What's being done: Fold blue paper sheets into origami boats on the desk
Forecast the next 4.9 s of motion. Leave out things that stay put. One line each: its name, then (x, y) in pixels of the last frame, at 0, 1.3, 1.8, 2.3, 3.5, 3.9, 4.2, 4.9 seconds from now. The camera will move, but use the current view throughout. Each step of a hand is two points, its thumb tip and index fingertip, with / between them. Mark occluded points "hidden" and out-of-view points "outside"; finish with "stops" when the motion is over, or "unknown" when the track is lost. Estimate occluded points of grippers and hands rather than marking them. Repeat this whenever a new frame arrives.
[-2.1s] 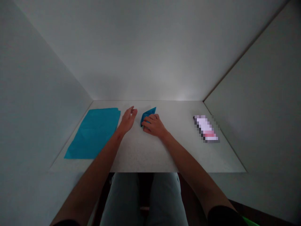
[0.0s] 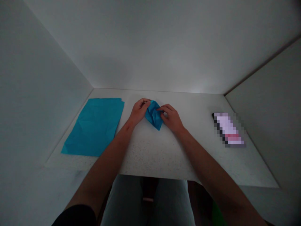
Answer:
blue paper sheet: (154, 115) (152, 110) (154, 107) (164, 113) (162, 108) (153, 102) (160, 107) (161, 135)
left hand: (150, 101)/(150, 104) (138, 93)/(141, 101) (153, 100)/(149, 97) (162, 109)/(167, 103) (139, 94)/(140, 99) (134, 93)/(136, 97) (137, 96)/(137, 100) (144, 137)/(137, 123)
right hand: (162, 113)/(156, 111) (157, 112)/(156, 108) (159, 111)/(160, 103) (163, 107)/(165, 104) unknown

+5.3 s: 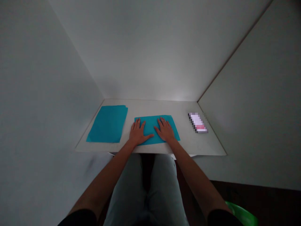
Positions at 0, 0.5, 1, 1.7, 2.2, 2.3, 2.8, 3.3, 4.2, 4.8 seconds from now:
blue paper sheet: (154, 129) (156, 129) (155, 129) (155, 130) (155, 131) (156, 132) (137, 125) (112, 124) stops
left hand: (152, 134)/(144, 121) (158, 126)/(153, 118) (148, 127)/(142, 118) (148, 127)/(142, 118) (148, 130)/(140, 117) (146, 129)/(139, 118) (119, 122)/(120, 123) (96, 132)/(97, 132) (113, 131)/(107, 125) (108, 130)/(93, 126)
right hand: (155, 126)/(158, 119) (164, 123)/(166, 116) (164, 124)/(166, 116) (154, 125)/(156, 118) (173, 138)/(175, 128) (172, 139)/(177, 127) (172, 138)/(178, 127) (173, 138)/(177, 129) stops

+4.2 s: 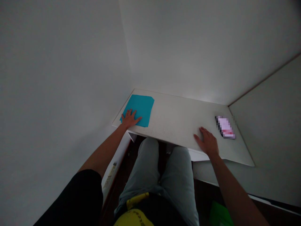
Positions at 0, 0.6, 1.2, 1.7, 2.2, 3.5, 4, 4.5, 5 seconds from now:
blue paper sheet: (139, 110) (140, 110) (139, 111) (138, 112) (160, 92) (180, 131) (179, 132) (182, 129) (176, 131)
left hand: (140, 116)/(135, 111) (135, 115)/(124, 109) (131, 114)/(123, 108) (126, 107)/(124, 106) (167, 107)/(168, 101) (168, 144)/(177, 136) (162, 134)/(165, 127) (184, 130)/(182, 126) (173, 133)/(178, 130)
right hand: (196, 135)/(200, 128) (196, 135)/(199, 128) (196, 135)/(199, 128) (196, 135)/(198, 128) (196, 135)/(198, 129) (187, 132)/(187, 124) (186, 134)/(187, 126) (197, 127)/(194, 120) (180, 130)/(179, 123)

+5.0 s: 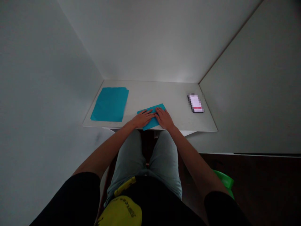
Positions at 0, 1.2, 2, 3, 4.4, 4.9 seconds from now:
left hand: (150, 119)/(155, 115) (155, 121)/(151, 109) (150, 115)/(149, 107) (154, 124)/(153, 114) (149, 128)/(150, 121) (148, 122)/(152, 118)
right hand: (156, 114)/(155, 108) (158, 118)/(164, 112) (160, 121)/(156, 118) (158, 122)/(155, 119) (158, 124)/(156, 122) (158, 120)/(156, 116)

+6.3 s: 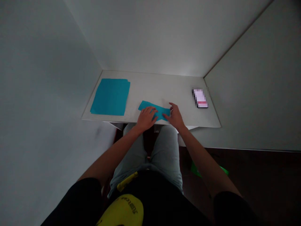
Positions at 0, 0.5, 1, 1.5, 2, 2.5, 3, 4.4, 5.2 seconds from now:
blue paper sheet: (156, 110) (156, 113) (155, 113) (154, 114) (155, 119) (156, 120) (156, 123) (159, 108) (158, 106)
left hand: (156, 116)/(156, 111) (157, 120)/(159, 115) (157, 121)/(159, 116) (159, 122)/(158, 115) (143, 124)/(147, 118) (144, 120)/(143, 112) (144, 121)/(145, 114) (146, 112)/(145, 110) (148, 109)/(146, 110)
right hand: (164, 114)/(167, 105) (164, 126)/(162, 120) (163, 121)/(164, 121) (164, 120)/(163, 118) (167, 121)/(165, 118) (166, 119)/(165, 111) (166, 120)/(165, 113) (169, 113)/(170, 112) (168, 109)/(169, 106)

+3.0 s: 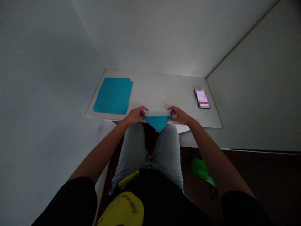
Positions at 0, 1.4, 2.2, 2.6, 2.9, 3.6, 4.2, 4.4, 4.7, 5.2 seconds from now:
blue paper sheet: (158, 122) (161, 108) (160, 105) (162, 107) (158, 107) (158, 110) (158, 114) (158, 118) (158, 122) (159, 109)
left hand: (146, 120)/(147, 113) (148, 111)/(147, 109) (151, 108)/(148, 109) (151, 110)/(150, 111) (153, 113)/(151, 114) (153, 112)/(153, 110) (153, 116)/(159, 110) (154, 127)/(158, 114) (151, 122)/(156, 120) (151, 108)/(153, 106)
right hand: (168, 119)/(167, 113) (172, 112)/(172, 112) (170, 108)/(171, 106) (169, 109)/(170, 105) (164, 104)/(160, 101) (163, 112)/(162, 110) (162, 116)/(158, 111) (160, 126)/(159, 114) (164, 124)/(161, 120) (167, 107)/(165, 107)

